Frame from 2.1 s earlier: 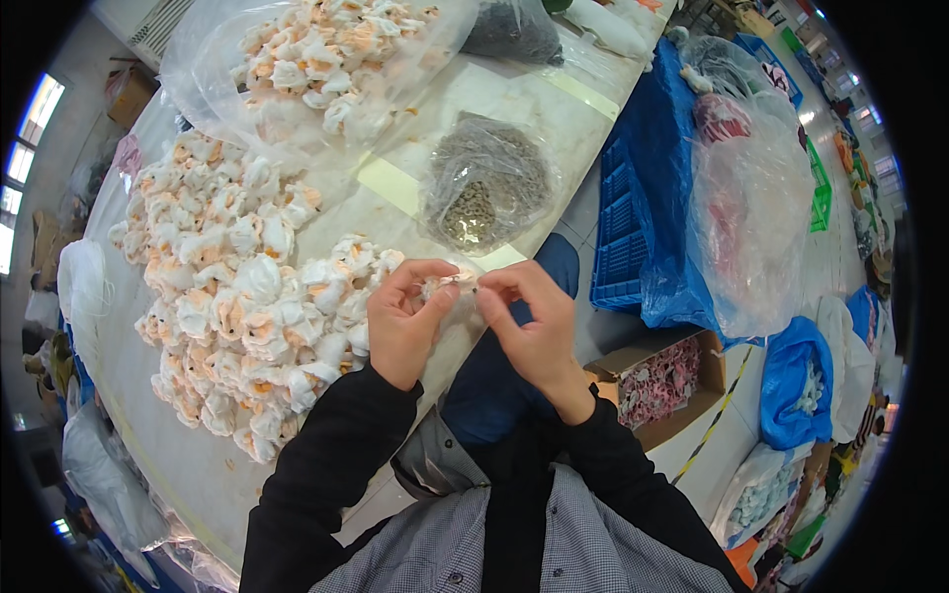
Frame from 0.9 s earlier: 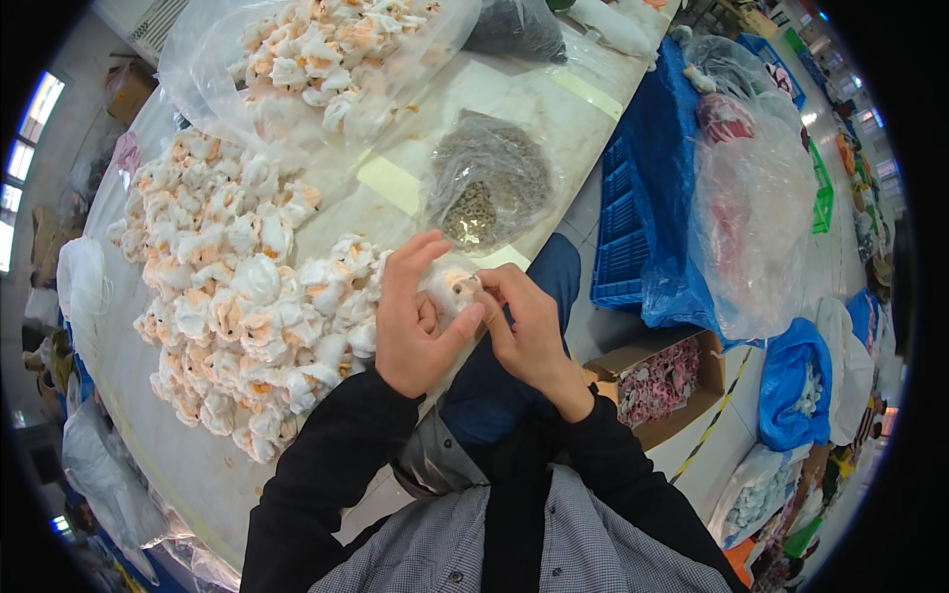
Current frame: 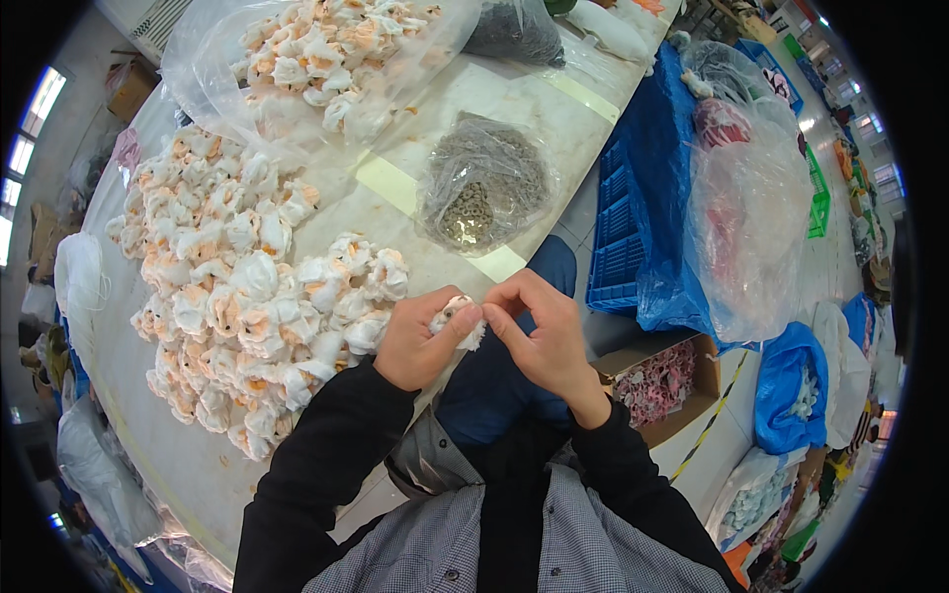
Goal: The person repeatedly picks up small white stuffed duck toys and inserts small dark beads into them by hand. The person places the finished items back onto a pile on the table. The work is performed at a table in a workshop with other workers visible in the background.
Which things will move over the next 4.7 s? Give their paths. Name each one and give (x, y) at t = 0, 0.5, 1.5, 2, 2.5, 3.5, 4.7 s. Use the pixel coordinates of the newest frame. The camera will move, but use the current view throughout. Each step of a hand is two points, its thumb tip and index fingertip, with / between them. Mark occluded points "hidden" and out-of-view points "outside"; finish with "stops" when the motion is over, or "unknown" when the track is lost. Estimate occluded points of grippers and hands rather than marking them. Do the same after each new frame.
small white stuffed duck toy: (460, 320) (462, 320) (439, 305) stops
left hand: (475, 316)/(470, 324) (474, 313)/(475, 314) (448, 299)/(448, 298) (445, 296)/(447, 298) stops
right hand: (485, 311)/(492, 305) (487, 309)/(485, 299) (463, 229)/(458, 213) (463, 218)/(458, 211) (467, 218)/(464, 209) (475, 217)/(478, 209) (464, 275)/(461, 276)

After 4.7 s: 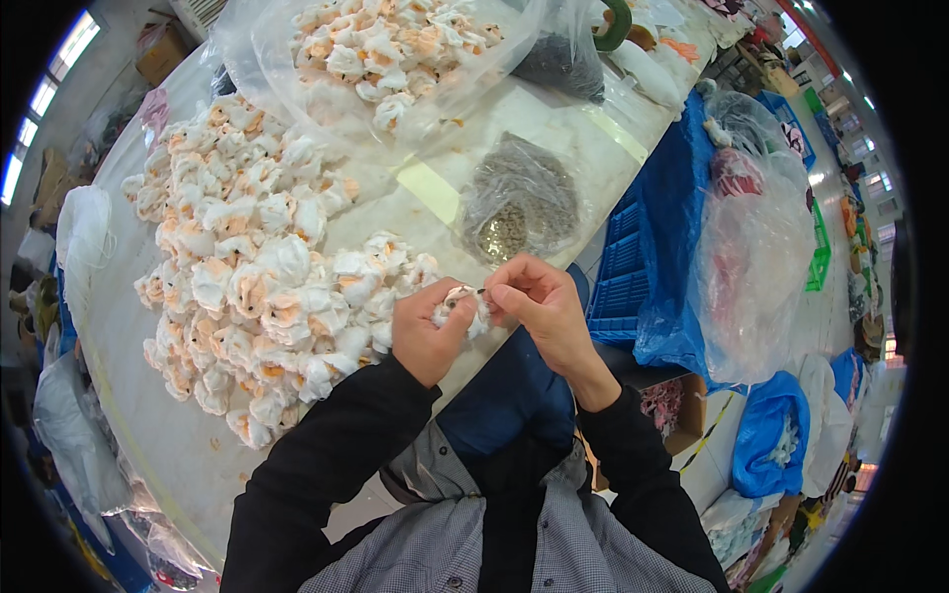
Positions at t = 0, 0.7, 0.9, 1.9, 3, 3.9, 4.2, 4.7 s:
small white stuffed duck toy: (463, 308) (465, 309) (467, 310) (470, 318) (477, 324) (496, 325) (496, 319) (507, 322)
left hand: (469, 301)/(468, 306) (473, 305)/(474, 309) (474, 304)/(477, 310) (477, 313)/(477, 312) (483, 319)/(482, 315) (504, 326)/(502, 321) (504, 325)/(503, 315) (508, 333)/(508, 316)
right hand: (495, 289)/(492, 290) (504, 284)/(497, 263) (497, 289)/(490, 268) (495, 302)/(493, 295) (498, 316)/(504, 313) (510, 311)/(515, 314) stops

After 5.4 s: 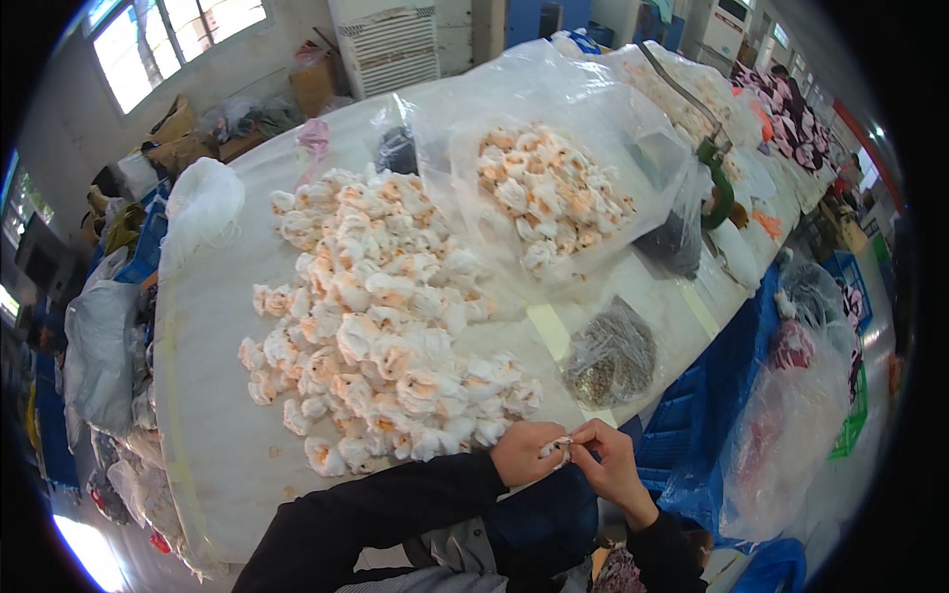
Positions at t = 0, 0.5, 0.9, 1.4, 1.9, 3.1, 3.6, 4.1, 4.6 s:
small white stuffed duck toy: (556, 448) (553, 451) (552, 444) (548, 445) (586, 318) hidden hidden hidden hidden
left hand: (563, 453)/(563, 449) (562, 452)/(564, 446) (561, 441)/(560, 438) (557, 444)/(554, 444) (563, 438)/(567, 431) (569, 445)/(569, 395) (559, 454)/(578, 415) (566, 443)/(583, 427) (568, 447)/(581, 428)
right hand: (570, 447)/(572, 445) (569, 446)/(572, 443) (572, 438)/(574, 436) (569, 442)/(570, 438) (619, 311)/(620, 307) (595, 445)/(596, 421) (589, 447)/(596, 425) (599, 437)/(608, 423) (579, 439)/(587, 439)

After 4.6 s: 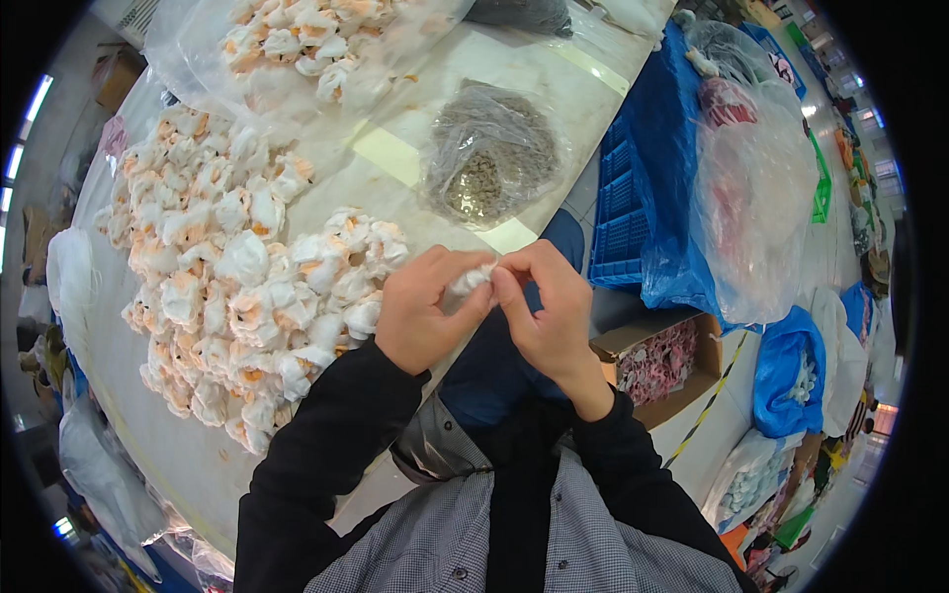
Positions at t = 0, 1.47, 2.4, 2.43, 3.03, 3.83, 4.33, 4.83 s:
small white stuffed duck toy: (472, 282) (447, 289) stops
left hand: (483, 289)/(486, 259) (455, 285)/(453, 276) (454, 281)/(452, 272) (454, 281)/(452, 272) (457, 281)/(454, 273) stops
right hand: (491, 275)/(502, 270) (477, 237)/(482, 236) (479, 174)/(476, 165) (477, 175)/(475, 166) (476, 183)/(477, 175) (478, 181)/(483, 169) (474, 185)/(482, 168) (477, 186)/(476, 178)

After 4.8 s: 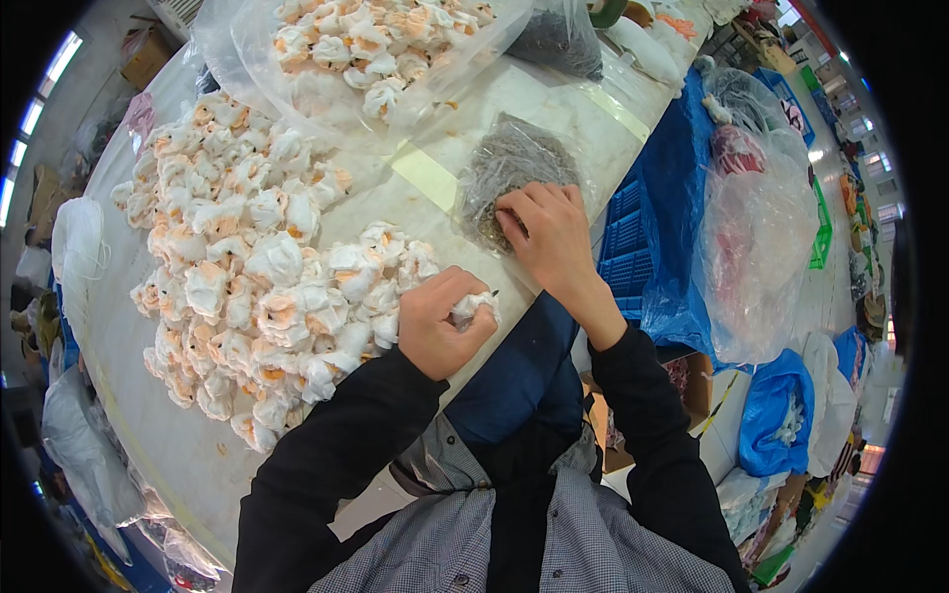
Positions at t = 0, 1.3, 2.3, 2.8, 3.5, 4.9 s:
right hand: (504, 217)/(504, 209) (490, 227)/(490, 214) (484, 224)/(485, 217) (515, 215)/(521, 209) (526, 214)/(529, 212) (512, 197)/(514, 191)

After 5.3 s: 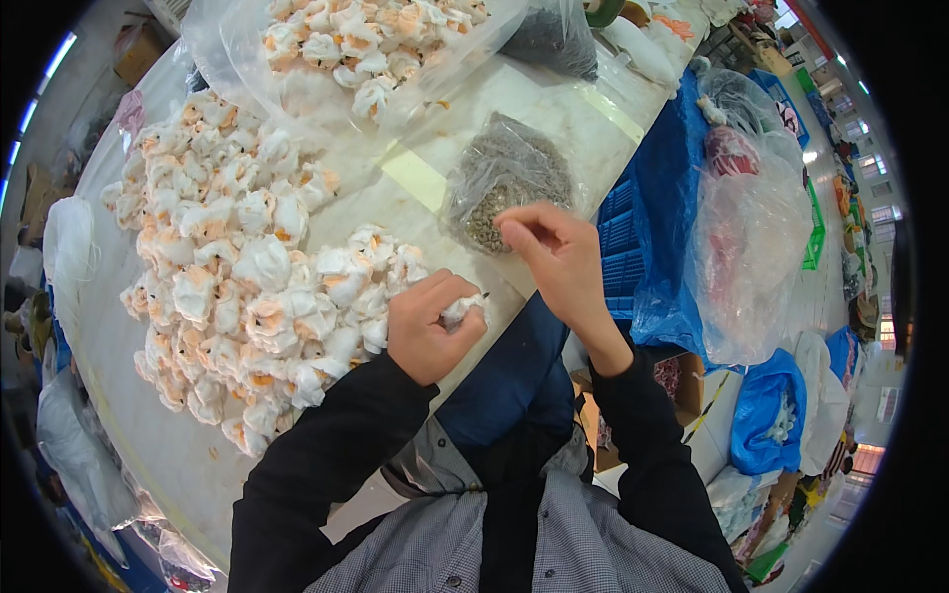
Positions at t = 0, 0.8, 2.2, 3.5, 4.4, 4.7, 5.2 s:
small white stuffed duck toy: (463, 308) (474, 316) (474, 316) (456, 287) stops
left hand: (470, 309)/(471, 298) (481, 318)/(482, 306) (480, 318)/(484, 303) (467, 287)/(459, 269) (470, 290)/(463, 268) (465, 287)/(460, 271) (462, 276)/(452, 265)
right hand: (504, 230)/(500, 223) (498, 310)/(503, 304) (495, 314)/(504, 308) (484, 306)/(497, 304) (484, 305)/(498, 290) (475, 314)/(486, 292) (478, 313)/(490, 307)

